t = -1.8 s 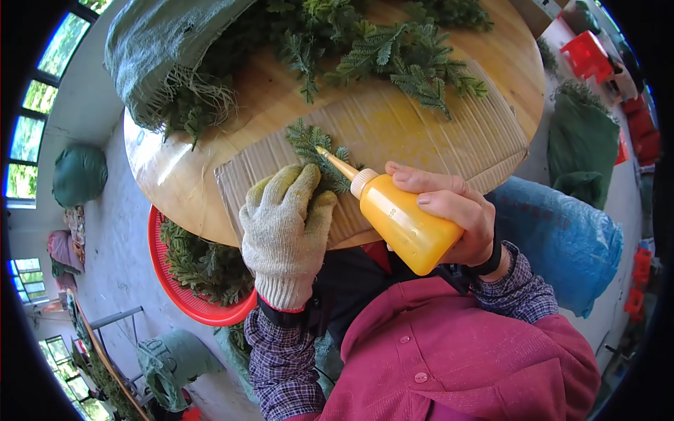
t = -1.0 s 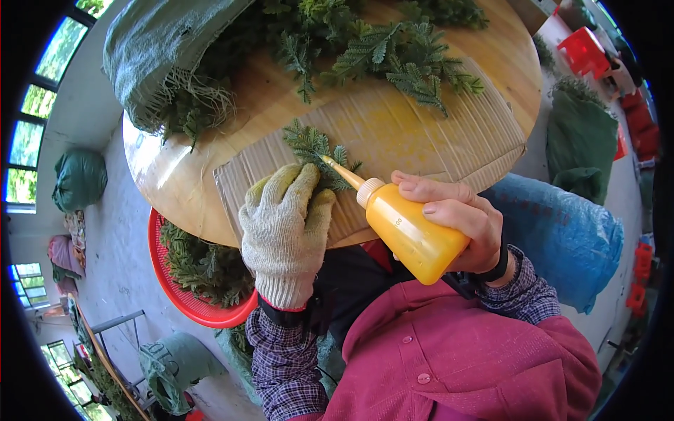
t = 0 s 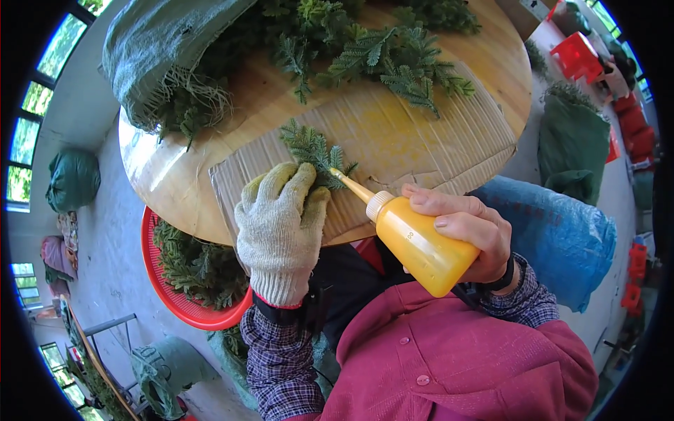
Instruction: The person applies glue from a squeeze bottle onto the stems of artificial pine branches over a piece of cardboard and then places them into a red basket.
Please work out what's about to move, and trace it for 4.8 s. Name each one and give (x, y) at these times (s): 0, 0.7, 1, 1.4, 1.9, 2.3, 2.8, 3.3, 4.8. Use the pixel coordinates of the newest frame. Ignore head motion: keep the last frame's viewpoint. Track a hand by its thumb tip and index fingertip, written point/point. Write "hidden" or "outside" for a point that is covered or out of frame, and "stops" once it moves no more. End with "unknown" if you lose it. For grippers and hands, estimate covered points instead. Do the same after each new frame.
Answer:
yellow glue squeeze bottle: (421, 242) (433, 256) (441, 260) (451, 262) (463, 259) (472, 257) (504, 210) (500, 199) (494, 198)
artificial pine sprig: (315, 153) (316, 152) (317, 153) (318, 155) (319, 157) (317, 157) (340, 147) (210, 217) hidden
artificial pine sprig: (295, 61) (295, 61) (295, 61) (295, 61) (295, 61) (295, 61) (295, 61) (295, 61) (291, 151)
left hand: (321, 193)/(308, 169) (316, 191)/(306, 168) (320, 194)/(307, 170) (318, 194)/(305, 169) (314, 193)/(304, 171) (313, 194)/(298, 166) (344, 163)/(327, 121) (186, 241)/(170, 223) (296, 216)/(293, 183)
right hand: (402, 264)/(441, 225) (418, 272)/(453, 240) (424, 277)/(461, 246) (432, 282)/(467, 245) unknown

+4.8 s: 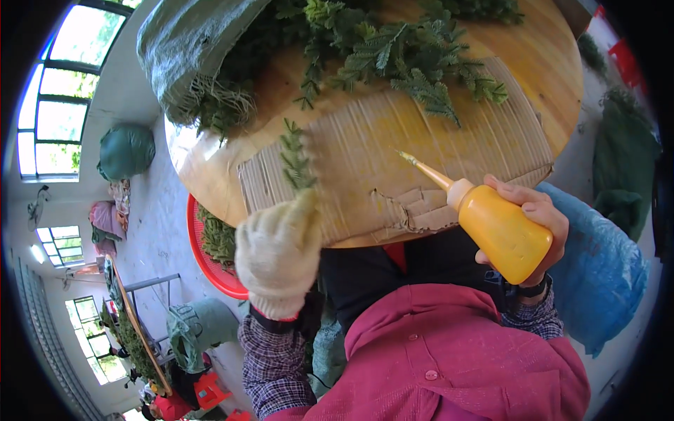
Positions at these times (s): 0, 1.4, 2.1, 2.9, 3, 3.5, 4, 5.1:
yellow glue squeeze bottle: (501, 232) (418, 210) (415, 205) (419, 204) (423, 204) (428, 212) (436, 220) (439, 230)
artificial pine sprig: (297, 160) (338, 166) stops
left hand: (307, 216)/(302, 188) (346, 192)/(320, 158) (348, 192)/(314, 153) stops
right hand: (465, 253)/(524, 207) (393, 241)/(434, 183) (392, 236)/(428, 174) (399, 225)/(430, 172) (400, 225)/(433, 173) (405, 234)/(442, 185) (413, 245)/(450, 196) (415, 252)/(454, 207)

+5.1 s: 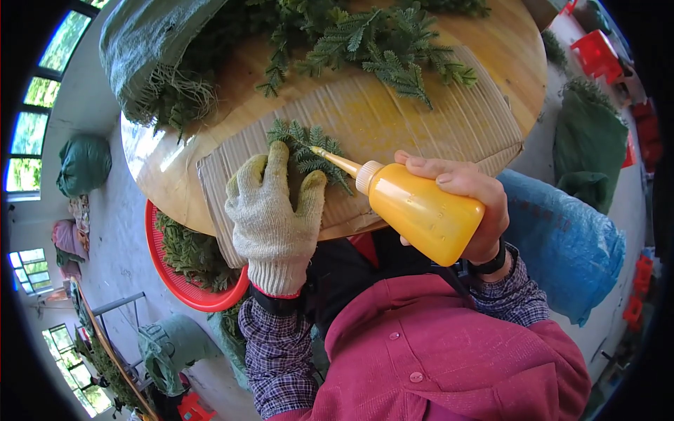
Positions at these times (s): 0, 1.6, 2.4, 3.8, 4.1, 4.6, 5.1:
yellow glue squeeze bottle: (422, 212) (443, 238) (451, 255) (495, 262) (515, 228) (501, 213) (492, 208)
artificial pine sprig: (309, 151) hidden (312, 150) (317, 146) (312, 134) (154, 249) hidden
right hand: (396, 239)/(439, 185) (421, 261)/(461, 211) (430, 282)/(473, 234) (459, 295)/(513, 246) (481, 257)/(531, 192) (472, 247)/(529, 188) (459, 237)/(518, 181)

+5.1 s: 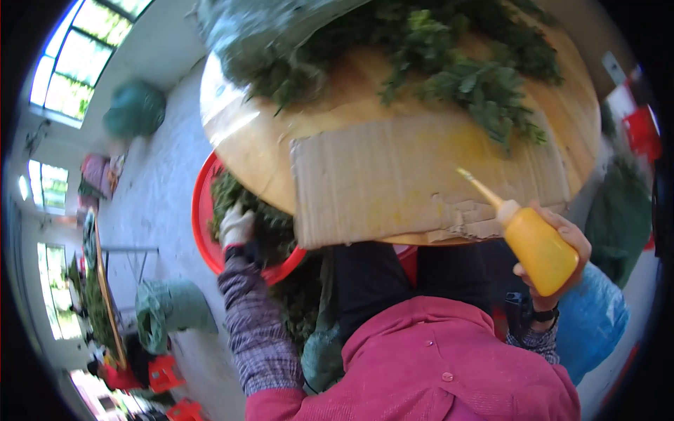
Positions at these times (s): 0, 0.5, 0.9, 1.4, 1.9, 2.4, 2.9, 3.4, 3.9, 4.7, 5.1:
yellow glue squeeze bottle: (539, 247) (548, 247) (549, 247) (552, 257) (547, 262) (543, 262) (543, 261) (542, 260) (539, 263) (498, 276) (512, 277)
artificial pine sprig: (396, 78) (396, 78) (360, 70) (366, 145) (410, 192) (405, 197) (401, 187) (405, 188) (397, 188) (402, 195) (395, 193)
left hand: (249, 212)/(239, 202) (304, 111)/(296, 96) (345, 90)/(338, 78) (321, 135)/(322, 111) (359, 195)/(366, 162) (387, 224)/(396, 191) (380, 216)/(378, 181) (395, 218)/(406, 172) (387, 222)/(391, 181) (392, 218)/(404, 168) (389, 222)/(392, 176)
right hand: (508, 267)/(562, 229) (515, 271)/(566, 233) (516, 265)/(567, 231) (516, 275)/(570, 241) (509, 283)/(570, 244) (505, 283)/(569, 243) (504, 288)/(566, 242) (505, 290)/(570, 241) (504, 290)/(562, 249) (476, 297)/(519, 264) (501, 291)/(527, 268)

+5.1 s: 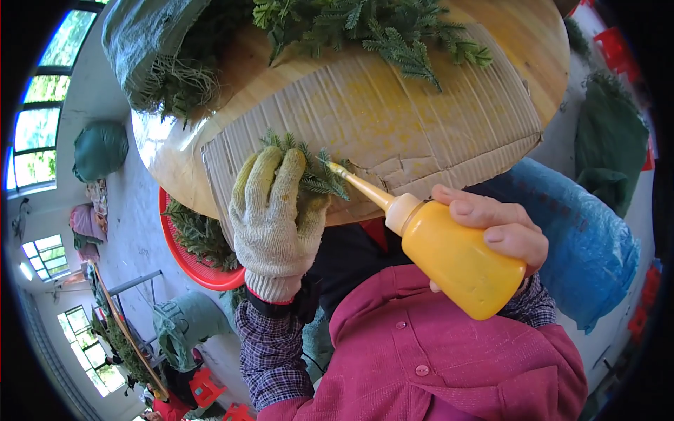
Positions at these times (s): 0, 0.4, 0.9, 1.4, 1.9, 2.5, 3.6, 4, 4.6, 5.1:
yellow glue squeeze bottle: (459, 256) (454, 252) (428, 244) (418, 235) (417, 228) (397, 229) (382, 242) (388, 239) (401, 240) (411, 241)
artificial pine sprig: (311, 168) (305, 171) (308, 165) (312, 166) (315, 164) (314, 159) (314, 155) (315, 153) (313, 156) (312, 159)
right hand: (448, 272)/(476, 244) (449, 260)/(476, 234) (405, 274)/(445, 223) (392, 265)/(439, 209) (393, 257)/(434, 201) (379, 257)/(407, 206) (376, 271)/(394, 226) (385, 279)/(399, 224) (387, 271)/(414, 220) (392, 267)/(427, 225)

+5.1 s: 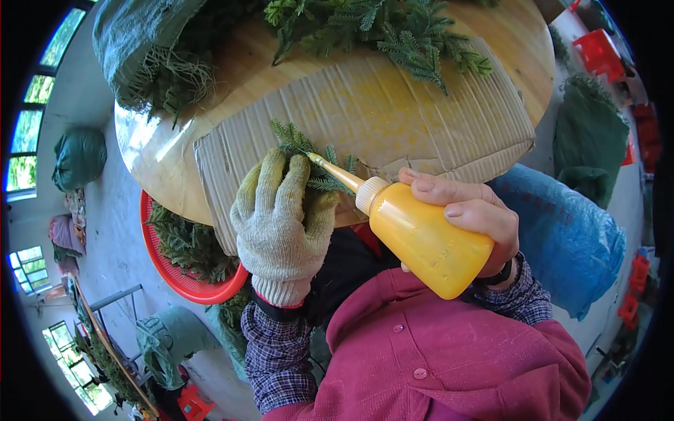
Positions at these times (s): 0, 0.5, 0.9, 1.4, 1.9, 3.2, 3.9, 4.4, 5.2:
yellow glue squeeze bottle: (428, 237) (430, 241) (435, 243) (445, 244) (450, 247) (478, 263) (483, 272) (486, 277) (532, 155)
artificial pine sprig: (314, 161) (312, 162) (311, 162) (312, 163) (313, 165) (312, 164) (313, 164) (319, 167) (329, 170)
right hand: (404, 266)/(449, 218) (407, 267)/(452, 216) (423, 263)/(455, 220) (432, 258)/(465, 213) (428, 275)/(465, 215) (457, 281)/(499, 233) (466, 288)/(502, 247) (470, 296)/(505, 255) (537, 200)/(534, 116)

